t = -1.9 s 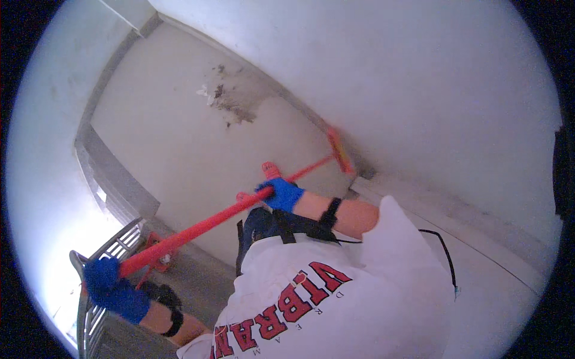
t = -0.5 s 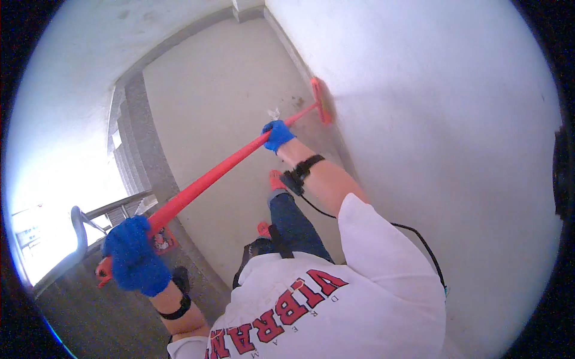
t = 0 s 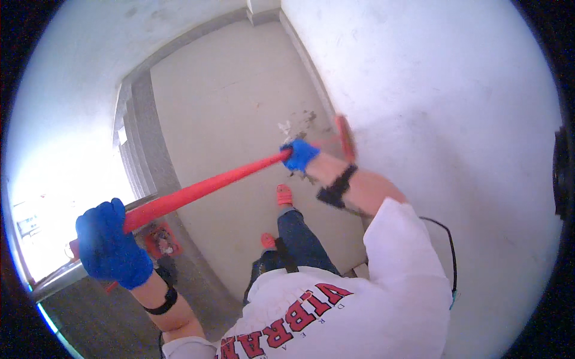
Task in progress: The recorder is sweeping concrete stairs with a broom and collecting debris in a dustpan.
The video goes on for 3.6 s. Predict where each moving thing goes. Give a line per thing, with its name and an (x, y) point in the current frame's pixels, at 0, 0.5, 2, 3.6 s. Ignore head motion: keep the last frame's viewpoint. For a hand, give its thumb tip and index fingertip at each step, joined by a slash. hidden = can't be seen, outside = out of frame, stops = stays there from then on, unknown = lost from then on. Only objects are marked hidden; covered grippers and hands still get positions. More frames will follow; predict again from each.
red long-handled broom: (261, 165) (268, 177) (294, 140) (283, 139)
left hand: (88, 220)/(100, 227) (91, 246)/(103, 245) (125, 189)/(138, 175) (232, 135)/(231, 128)
right hand: (283, 160)/(282, 160) (276, 151)/(277, 150) (289, 126)/(287, 127) (278, 133)/(279, 138)

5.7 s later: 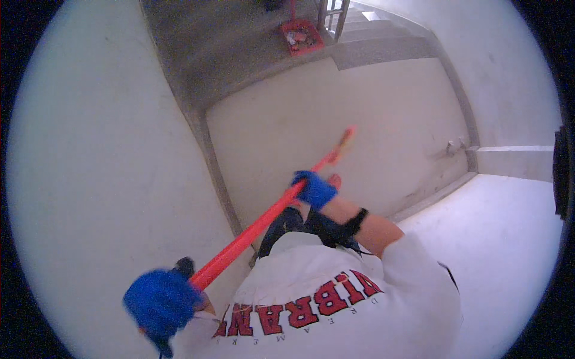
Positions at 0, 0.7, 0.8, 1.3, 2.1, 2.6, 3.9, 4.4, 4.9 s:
red long-handled broom: (283, 203) (362, 190) (358, 183) (238, 171) (186, 138) (237, 70) (262, 22) (402, 62) outside
left hand: (155, 327)/(170, 319) (326, 228)/(326, 221) (309, 220)/(310, 215) (193, 197)/(193, 207) (89, 187)/(100, 190) (197, 54)/(190, 60) (156, 6)/(158, 7) (370, 18)/(369, 21) outside
right hand: (297, 192)/(295, 186) (360, 185)/(360, 183) (358, 179)/(358, 177) (243, 167)/(244, 166) (216, 140)/(214, 140) (265, 81)/(264, 82) (272, 48)/(270, 47) (403, 85)/(402, 85) (378, 22)/(378, 24)

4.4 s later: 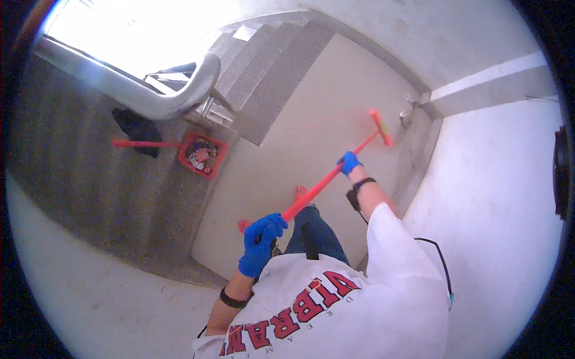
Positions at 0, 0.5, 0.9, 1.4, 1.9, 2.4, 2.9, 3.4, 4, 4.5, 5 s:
red long-handled broom: (328, 179) (269, 153) (230, 135) (242, 118) (292, 122) (291, 119) (287, 123) (286, 117) (297, 124) (297, 120) (305, 103)
left hand: (270, 225)/(272, 231) outside/(252, 338) (216, 245)/(193, 230) (261, 157)/(240, 157) (417, 167)/(402, 166) (426, 185)/(407, 185) (412, 202)/(408, 186) (397, 178)/(388, 168) (402, 173)/(391, 174) (400, 165)/(393, 163) (425, 141)/(411, 146)
right hand: (336, 163)/(335, 163) (269, 128)/(271, 134) (239, 127)/(243, 129) (243, 125)/(247, 125) (266, 124)/(271, 124) (263, 117)/(269, 119) (262, 122)/(269, 123) (260, 118)/(265, 119) (272, 122)/(277, 124) (267, 120)/(271, 121) (273, 106)/(277, 109)

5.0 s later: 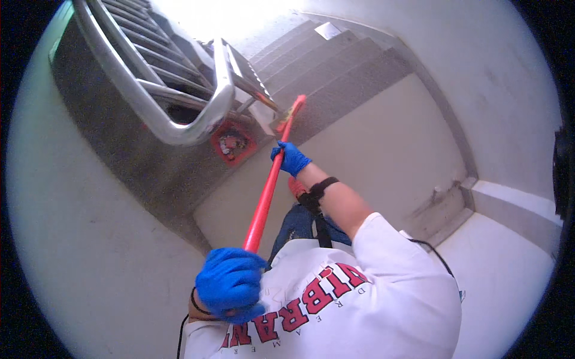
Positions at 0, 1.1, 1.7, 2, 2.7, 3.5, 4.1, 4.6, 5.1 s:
red long-handled broom: (274, 173) (304, 124) (292, 48) (334, 36) (427, 17) (460, 16) (466, 20) (491, 47) (491, 91)
left hand: (271, 303)/(255, 297) (158, 132)/(172, 154) outside outside unknown
right hand: (278, 142)/(280, 146) (322, 124)/(318, 127) (312, 82)/(312, 81) (341, 70)/(341, 69) (400, 41)/(399, 43) (424, 22)/(422, 23) (432, 29)/(432, 32) (457, 59)/(458, 63) (461, 90)/(461, 94)

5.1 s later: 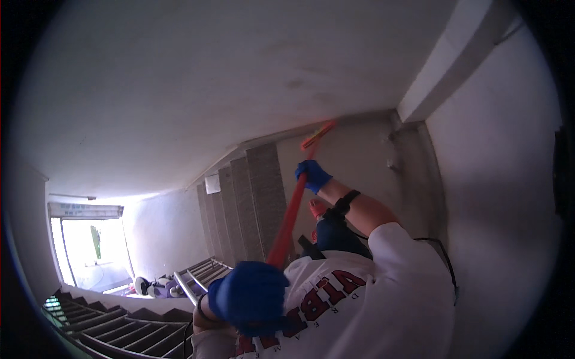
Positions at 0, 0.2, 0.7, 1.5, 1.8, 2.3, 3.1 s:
red long-handled broom: (297, 193) (304, 207) (422, 168) (456, 157) (464, 167) (482, 211) (454, 192)
left hand: (285, 335)/(288, 324) (340, 348)/(334, 336) (475, 247)/(474, 240) (509, 223)/(508, 220) (510, 243)/(512, 239) unknown
right hand: (295, 165)/(299, 168) (297, 173)/(300, 176) (392, 143)/(396, 146) (420, 135)/(423, 139) (431, 143)/(433, 147) (438, 205)/(437, 203) (427, 202)/(428, 206)

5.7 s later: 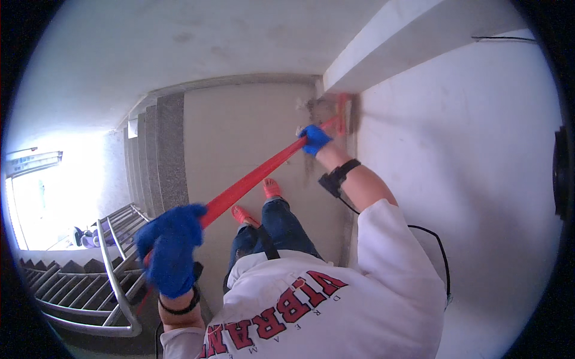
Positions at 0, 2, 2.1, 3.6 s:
red long-handled broom: (283, 156) (196, 138) (197, 136) (306, 101)
left hand: (172, 238)/(188, 248) (62, 179)/(78, 160) (47, 170)/(63, 161) (255, 69)/(258, 71)
right hand: (304, 131)/(305, 133) (216, 139)/(216, 145) (219, 139)/(219, 144) (307, 117)/(308, 116)

